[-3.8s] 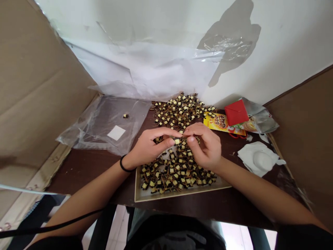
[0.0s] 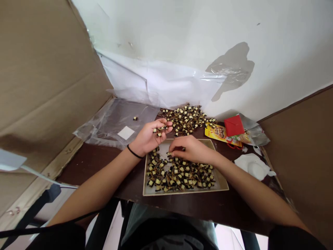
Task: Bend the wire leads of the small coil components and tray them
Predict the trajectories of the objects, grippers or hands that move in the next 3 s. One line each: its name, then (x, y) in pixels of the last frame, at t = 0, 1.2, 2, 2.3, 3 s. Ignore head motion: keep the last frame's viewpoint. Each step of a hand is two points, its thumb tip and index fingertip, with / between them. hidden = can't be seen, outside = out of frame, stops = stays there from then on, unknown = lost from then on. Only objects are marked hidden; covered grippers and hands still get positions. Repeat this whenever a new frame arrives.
small yellow and black coil: (169, 154) (182, 136) (187, 141) stops
handful of yellow and black coils: (159, 131) (165, 136) (168, 142) stops
left hand: (165, 127)/(165, 122) (179, 133)/(183, 130) (186, 145)/(187, 136) (186, 144)/(187, 136) (185, 141)/(185, 134)
right hand: (172, 153)/(171, 155) (186, 129)/(186, 134) (188, 132)/(187, 137) stops

